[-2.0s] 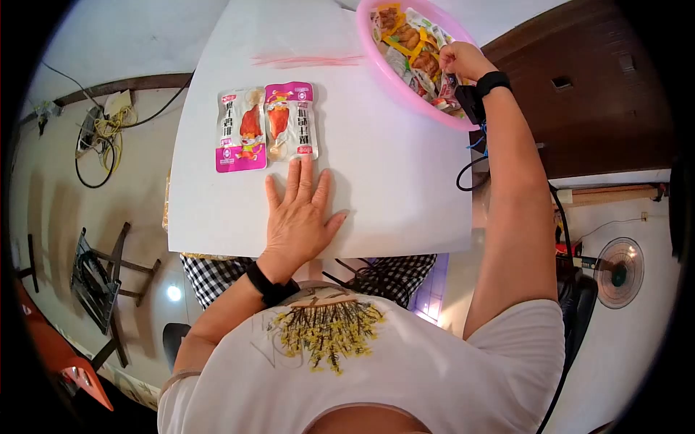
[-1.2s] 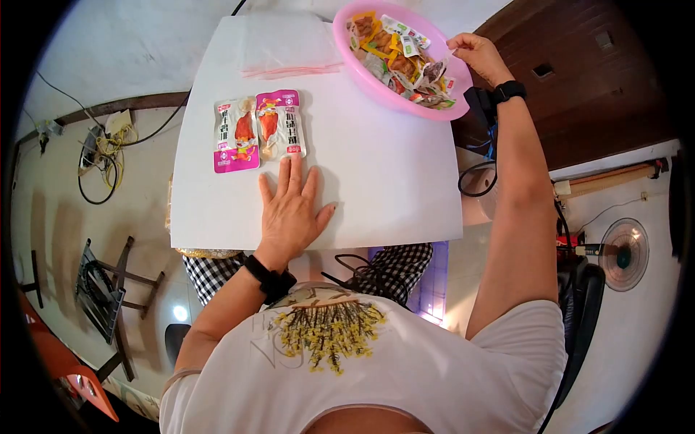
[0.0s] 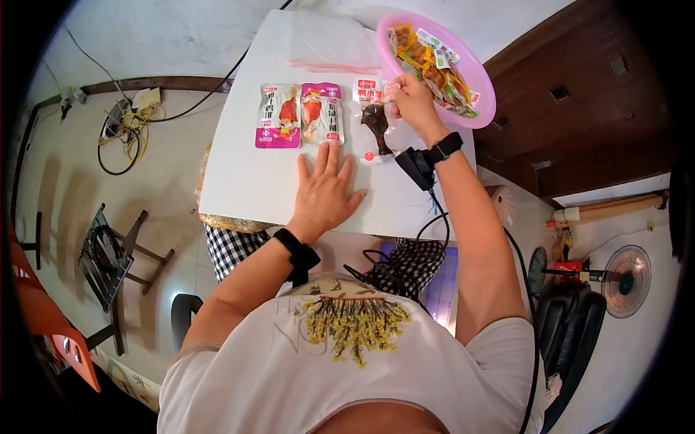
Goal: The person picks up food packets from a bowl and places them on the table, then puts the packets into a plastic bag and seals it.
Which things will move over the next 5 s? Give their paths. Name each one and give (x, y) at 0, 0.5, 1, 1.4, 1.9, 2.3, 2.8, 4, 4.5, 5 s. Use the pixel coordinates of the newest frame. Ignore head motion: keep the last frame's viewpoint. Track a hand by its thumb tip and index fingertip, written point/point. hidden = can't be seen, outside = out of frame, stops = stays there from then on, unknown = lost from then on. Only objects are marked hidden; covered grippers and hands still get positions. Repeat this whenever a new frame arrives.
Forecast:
clear packet with dark duck leg: (376, 122) (366, 126) (350, 120) (344, 118) stops
pink and white chicken snack packet: (323, 114) (323, 114) (317, 111) (310, 107) stops
yellow snack packet: hidden hidden hidden (452, 79) (455, 75) (457, 73) (447, 141) (502, 84) hidden hidden
left hand: (360, 191)/(347, 157) (361, 192)/(347, 157) (356, 192)/(336, 146) (364, 211)/(362, 173) unknown
right hand: (390, 91)/(389, 88) (370, 135)/(375, 103) (347, 149)/(350, 120) (412, 105)/(414, 97) (430, 90)/(438, 84) (468, 62)/(462, 63) (482, 125)/(473, 114) (519, 92)/(509, 85) (446, 75)/(444, 79) (421, 90)/(429, 84)

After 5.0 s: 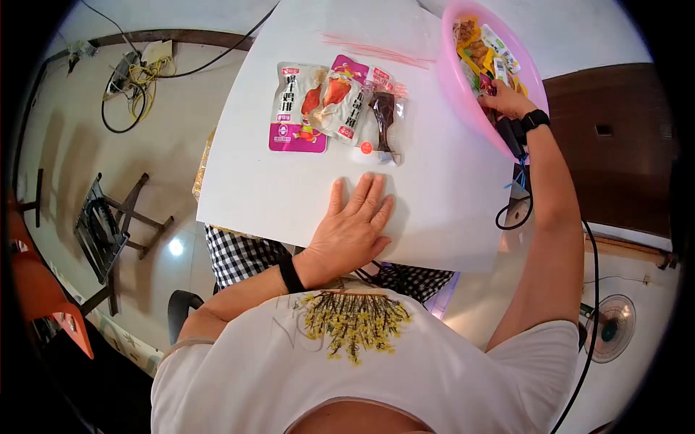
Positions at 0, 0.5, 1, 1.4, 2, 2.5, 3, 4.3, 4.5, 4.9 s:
pink and white chicken snack packet: (488, 87) (491, 83) (491, 77) (492, 76) (510, 87) (530, 115) (410, 252) (251, 93) (255, 85) (259, 73)
right hand: (477, 98)/(485, 91) (484, 97)/(494, 81) (485, 95)/(492, 69) (486, 93)/(493, 67) (517, 81)/(512, 63) (545, 118)/(533, 73) (428, 269)/(397, 214) (404, 204)/(398, 195) (404, 205)/(398, 196) (398, 198)/(407, 179)

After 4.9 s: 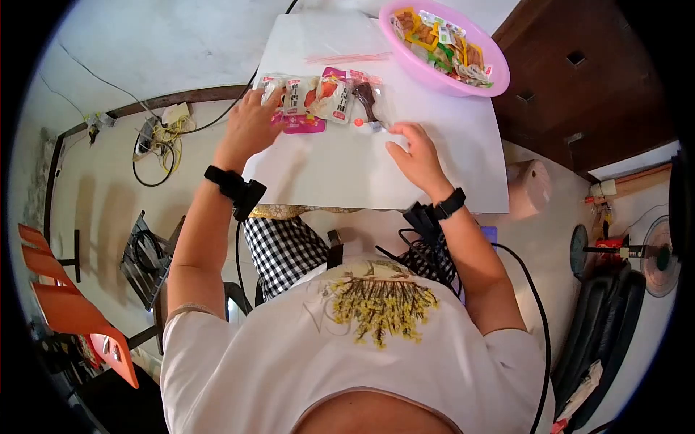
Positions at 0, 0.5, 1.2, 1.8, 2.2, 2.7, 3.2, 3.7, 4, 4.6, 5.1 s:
left hand: (278, 123)/(279, 91) (311, 121)/(305, 80) (370, 190)/(366, 151) (367, 187)/(365, 148) (365, 188)/(364, 149) (366, 189)/(364, 149) (365, 187)/(362, 149) stops
right hand: (389, 145)/(391, 130) (411, 121)/(418, 91) (520, 53)/(513, 55) (458, 68)/(436, 66) (446, 61)/(435, 60) (451, 72)/(432, 57) (447, 72)/(434, 61) (445, 68)/(439, 60) (417, 63)/(402, 46) (410, 44)/(403, 44) (465, 43)/(459, 34)

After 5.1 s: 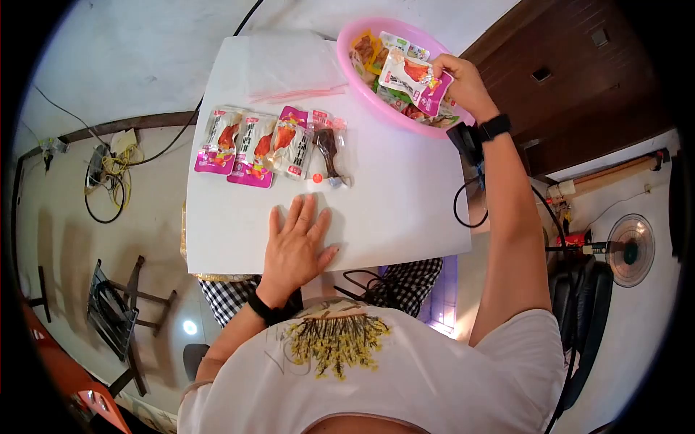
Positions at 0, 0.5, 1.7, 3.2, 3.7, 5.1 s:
clear packet with dark duck leg: (328, 151) (328, 151) (332, 140) (350, 139) (352, 137) (418, 101)
pink and white chicken snack packet: (415, 80) (352, 140) (249, 136) stops
right hand: (440, 85)/(436, 76) (372, 139)/(378, 132) (319, 186)/(318, 162) (352, 184)/(349, 163) (354, 169)/(363, 151) (310, 86)/(311, 88)

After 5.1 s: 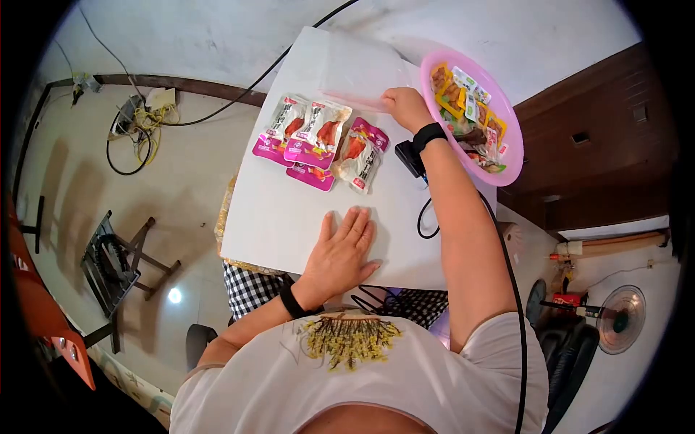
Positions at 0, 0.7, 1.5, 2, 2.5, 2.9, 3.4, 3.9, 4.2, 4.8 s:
pink and white chicken snack packet: (319, 133) (319, 133) (319, 133) (319, 133) (319, 133) (319, 133) (319, 133) (319, 133) (322, 136) (364, 265)
clear zip bag with red seal: (359, 78) (380, 99) (404, 237) (420, 226) (423, 222) (415, 232) (408, 225) (411, 227) (404, 228) (421, 233)
left hand: (374, 263)/(369, 225) (374, 265)/(370, 229) (393, 257)/(389, 259) (397, 259)/(393, 258) (393, 252)/(390, 253) (395, 249)/(388, 249) (383, 255)/(376, 244) (310, 161)/(317, 122) (303, 138)/(318, 118) (340, 267)/(351, 259)
right hand: (384, 100)/(384, 102) (399, 131)/(400, 134) (397, 268)/(401, 272) (402, 261)/(401, 264) (410, 257)/(404, 258) (414, 257)/(412, 258) (411, 258)/(414, 254) (407, 261)/(406, 256) stops

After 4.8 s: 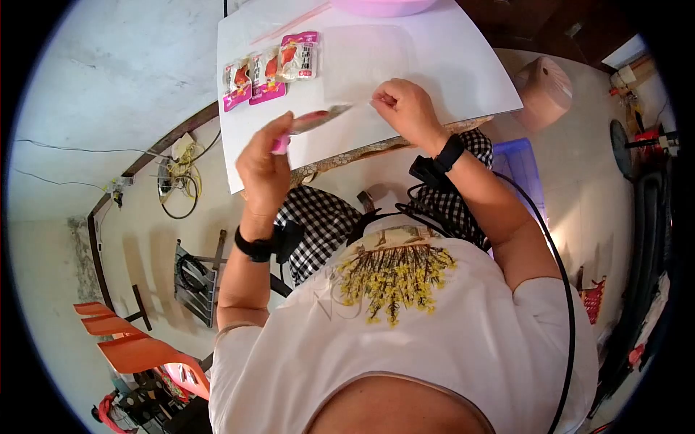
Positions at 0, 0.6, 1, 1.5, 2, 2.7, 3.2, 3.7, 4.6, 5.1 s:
pink and white chicken snack packet: (299, 56) (299, 56) (299, 56) (299, 56) (299, 56) (299, 56) (281, 68) (321, 144) (324, 147) (350, 114)
pink and white chicken snack packet: (312, 122) (340, 136) (336, 105) (347, 76) (347, 52) stops
left hand: (286, 134)/(286, 120) (326, 143)/(329, 129) (337, 132)/(336, 125) (338, 110)/(334, 102) (339, 80)/(342, 78) (306, 64)/(286, 54) (286, 72)/(274, 66) (281, 165)/(277, 141) (309, 175)/(293, 138) (358, 131)/(332, 112)
right hand: (374, 102)/(381, 102) (373, 104)/(373, 103) (375, 117)/(373, 114) (382, 119)/(383, 116) (383, 118)/(377, 113) (377, 117)/(379, 118) (378, 115)/(379, 116) (379, 112)/(376, 110) stops

